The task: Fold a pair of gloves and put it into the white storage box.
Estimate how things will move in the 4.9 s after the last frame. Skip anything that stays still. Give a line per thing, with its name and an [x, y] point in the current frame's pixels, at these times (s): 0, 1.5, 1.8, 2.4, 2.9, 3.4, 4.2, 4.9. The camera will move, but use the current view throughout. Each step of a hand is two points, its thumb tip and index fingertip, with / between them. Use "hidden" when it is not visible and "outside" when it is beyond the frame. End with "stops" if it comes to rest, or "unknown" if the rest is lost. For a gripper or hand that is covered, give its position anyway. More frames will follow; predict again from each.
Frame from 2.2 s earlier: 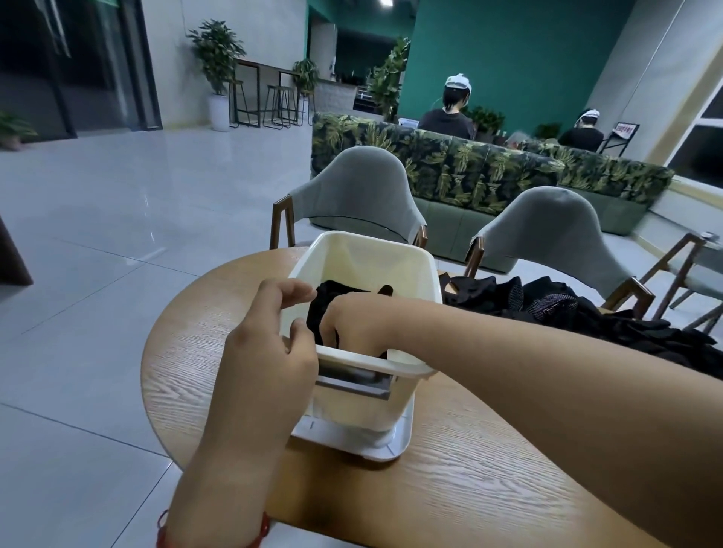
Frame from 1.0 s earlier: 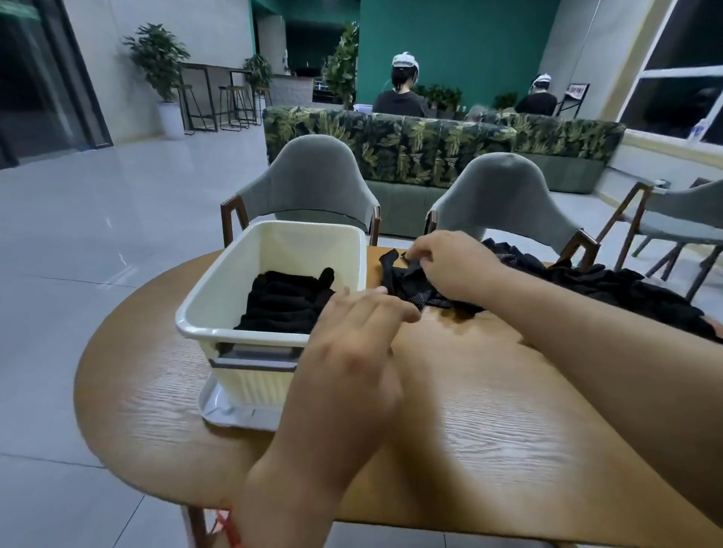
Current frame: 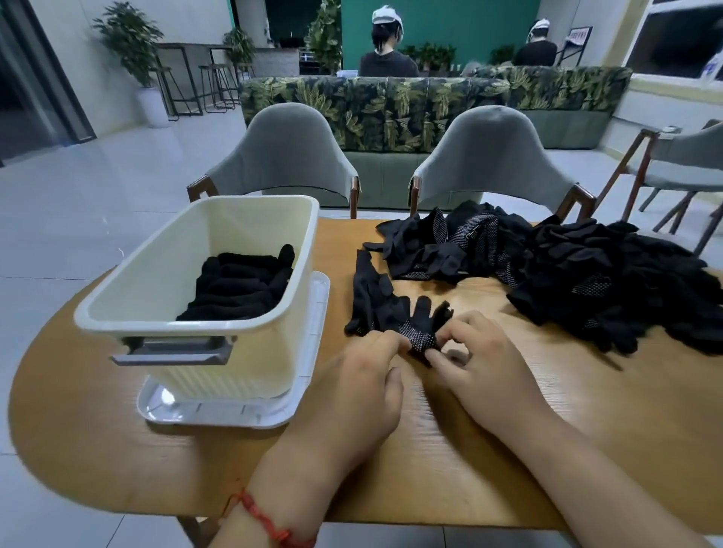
black glove with dotted palm: [421, 328] [472, 374] [475, 396] [476, 383] [494, 355] [497, 387] [473, 397] [472, 400]
black knit glove: [373, 299] [394, 322] [365, 324] stops
black glove with dotted palm: hidden hidden hidden hidden hidden hidden [509, 339] [506, 353]
left hand: [395, 365]/[413, 339] [368, 360]/[392, 324] [450, 371]/[435, 353] [473, 393]/[461, 383] [476, 386]/[479, 377] [473, 380]/[455, 401] [433, 377]/[433, 354] [465, 405]/[453, 360]
right hand: [430, 355]/[439, 355] [485, 356]/[454, 340] [477, 353]/[463, 338] [502, 348]/[494, 347] [526, 346]/[503, 345] [598, 325]/[575, 299] [534, 323]/[506, 312] [507, 338]/[495, 320]

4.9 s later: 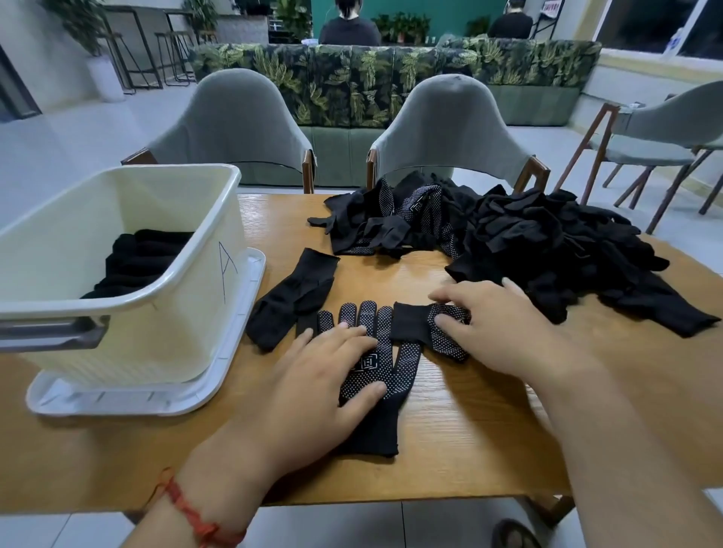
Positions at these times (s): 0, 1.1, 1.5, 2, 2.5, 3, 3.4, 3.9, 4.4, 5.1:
black glove with dotted palm: [378, 375] [359, 388] stops
black knit glove: [293, 298] [293, 298] [293, 298] [293, 298] [288, 273] [301, 290] stops
black glove with dotted palm: [441, 327] [497, 339] stops
black knit glove: [350, 229] [338, 219] [345, 244] [409, 287] [411, 291] [407, 278] [395, 279] [354, 292] [381, 259] [370, 314]
left hand: [382, 380]/[379, 335] [357, 361]/[347, 310] [355, 362]/[347, 312] [370, 378]/[348, 309] [316, 315]/[308, 283] [382, 392]/[381, 323] [391, 330]/[358, 272] [342, 282]/[368, 273] [320, 310]/[329, 309] [361, 365]/[331, 348]
right hand: [437, 310]/[429, 293] [347, 245]/[345, 233] [347, 242]/[357, 249] [430, 295]/[447, 251] [446, 283]/[430, 282] [429, 223]/[431, 229] [397, 218]/[390, 211] [361, 279]/[350, 246] [404, 209]/[391, 197] [386, 294]/[371, 281]

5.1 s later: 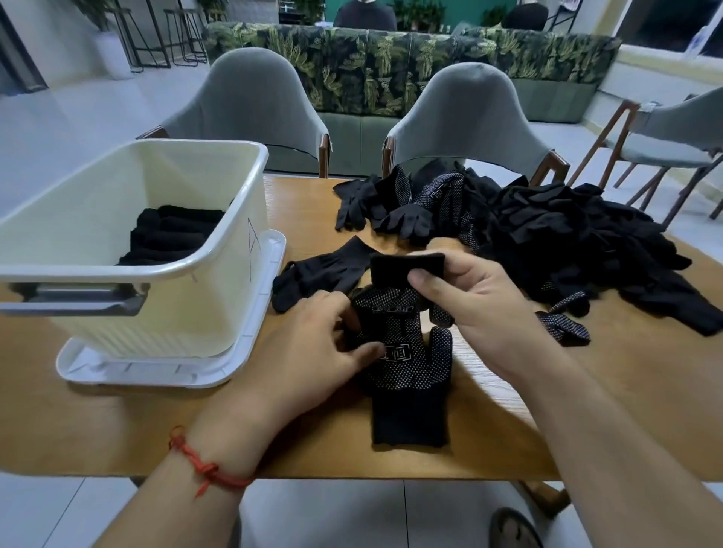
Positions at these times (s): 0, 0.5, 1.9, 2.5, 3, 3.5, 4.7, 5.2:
black glove with dotted palm: [409, 379] [409, 379] [399, 374] [399, 370] [405, 369] [392, 363] [399, 365] [400, 366]
black knit glove: [401, 296] [395, 344] [395, 340] [397, 343] [401, 349] [391, 346] [397, 354] [398, 354]
left hand: [388, 347]/[357, 329] [365, 357]/[366, 300] [373, 356]/[366, 298] [371, 356]/[365, 300] [405, 369]/[388, 303] [350, 361]/[367, 313] [370, 338]/[375, 313] [392, 345]/[367, 288]
right hand: [417, 277]/[402, 264] [440, 378]/[406, 344] [403, 400]/[391, 382] [413, 375]/[403, 378] [420, 350]/[415, 315] [401, 416]/[400, 404] [423, 352]/[425, 337] [411, 328]/[409, 292]

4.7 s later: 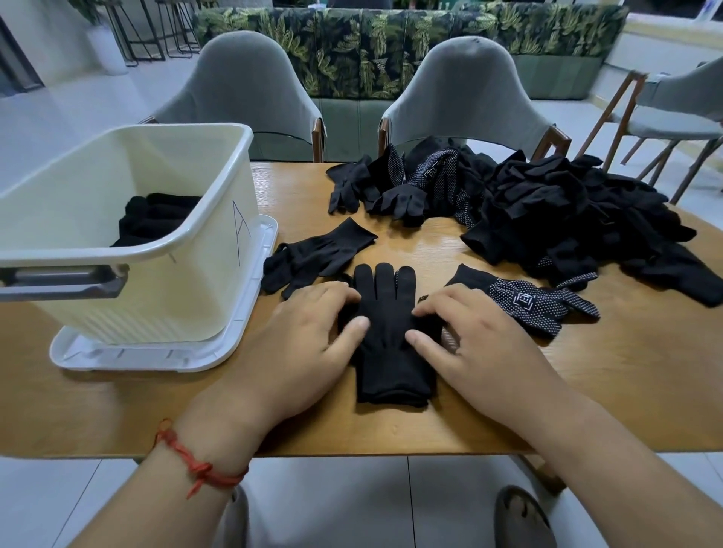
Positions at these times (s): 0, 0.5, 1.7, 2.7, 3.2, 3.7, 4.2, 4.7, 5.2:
black glove with dotted palm: [390, 345] [391, 345] [391, 345] [391, 321] [401, 324] [403, 336] [395, 332] [398, 335] [402, 323]
black knit glove: [387, 333] [389, 334] [389, 334] [391, 315] [401, 321] [402, 331] [396, 328] [398, 331] [402, 320]
left hand: [360, 318]/[365, 293] [382, 325]/[357, 269] [387, 341]/[393, 292] [377, 387]/[397, 347] [394, 348]/[404, 344] [389, 323]/[365, 272] [381, 317]/[369, 302] [398, 356]/[395, 332] [387, 311]/[392, 304]
right hand: [414, 331]/[417, 316] [402, 308]/[400, 272] [402, 307]/[398, 269] [416, 366]/[412, 358] [431, 354]/[415, 344] [417, 319]/[422, 315] [416, 315]/[425, 294] [426, 318]/[396, 316] [401, 329]/[399, 325]

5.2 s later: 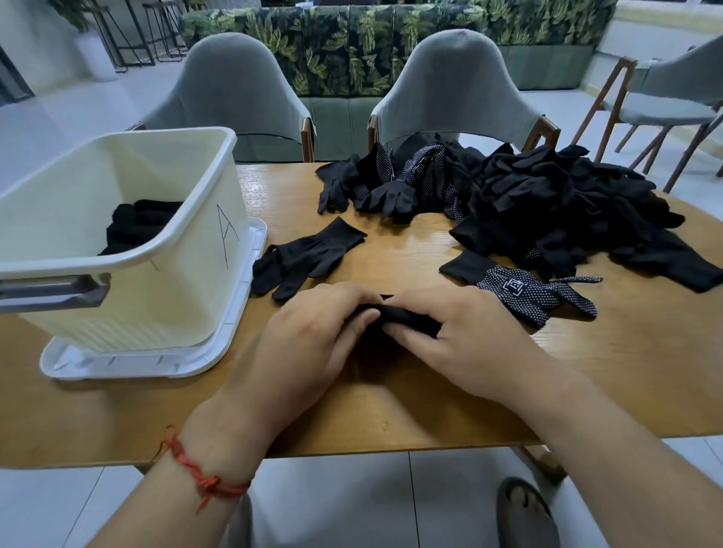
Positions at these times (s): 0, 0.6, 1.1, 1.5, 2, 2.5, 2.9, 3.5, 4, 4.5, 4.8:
black glove with dotted palm: [390, 320] [386, 327] [389, 314] [388, 300] [385, 304] [369, 293] [314, 265] [41, 194] hidden hidden hidden
black knit glove: [390, 318] [387, 324] [389, 311] [388, 297] [385, 300] [369, 290] [312, 261] [35, 188] hidden hidden hidden
left hand: [372, 309]/[379, 302] [370, 284]/[355, 257] [363, 297]/[376, 273] [357, 297]/[367, 270] [322, 301]/[345, 299] [343, 288]/[326, 252] [272, 253]/[258, 218] outside outside outside outside
right hand: [388, 326]/[386, 323] [412, 300]/[397, 292] [409, 310]/[396, 286] [420, 296]/[407, 270] [428, 298]/[418, 288] [445, 296]/[397, 291] [328, 265]/[375, 246] [30, 165]/[22, 146] [115, 284]/[122, 292] [112, 267]/[111, 270] [111, 268]/[101, 276]

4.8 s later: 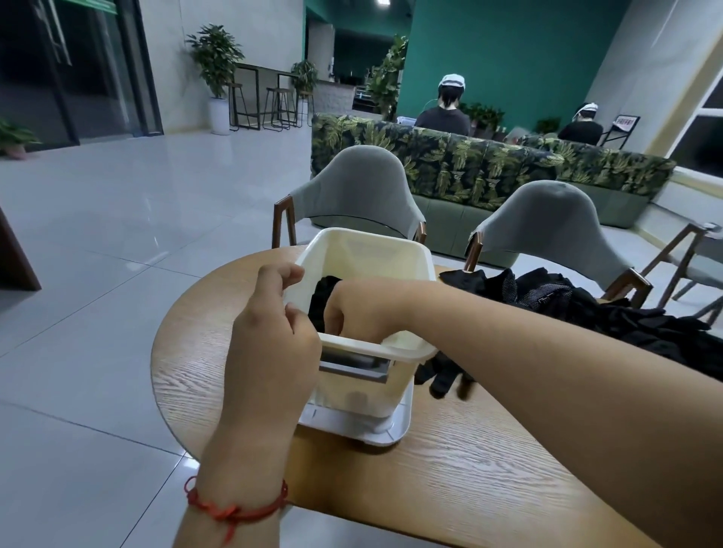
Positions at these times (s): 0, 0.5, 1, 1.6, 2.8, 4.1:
black knit glove: [444, 373] [444, 373] [444, 373] [444, 373] [508, 463] [490, 439]
black knit glove: [524, 322] [524, 322] [524, 322] [529, 344] [567, 412] [610, 396]
left hand: [292, 310]/[303, 271] [447, 342]/[484, 316] [507, 381]/[532, 363] [501, 403]/[503, 373] [558, 393]/[562, 392] [488, 401]/[515, 387]
right hand: [344, 339]/[335, 343] [530, 302]/[483, 302] [600, 372]/[572, 352] [543, 356]/[538, 347] [577, 389]/[548, 381] [642, 360]/[651, 338]

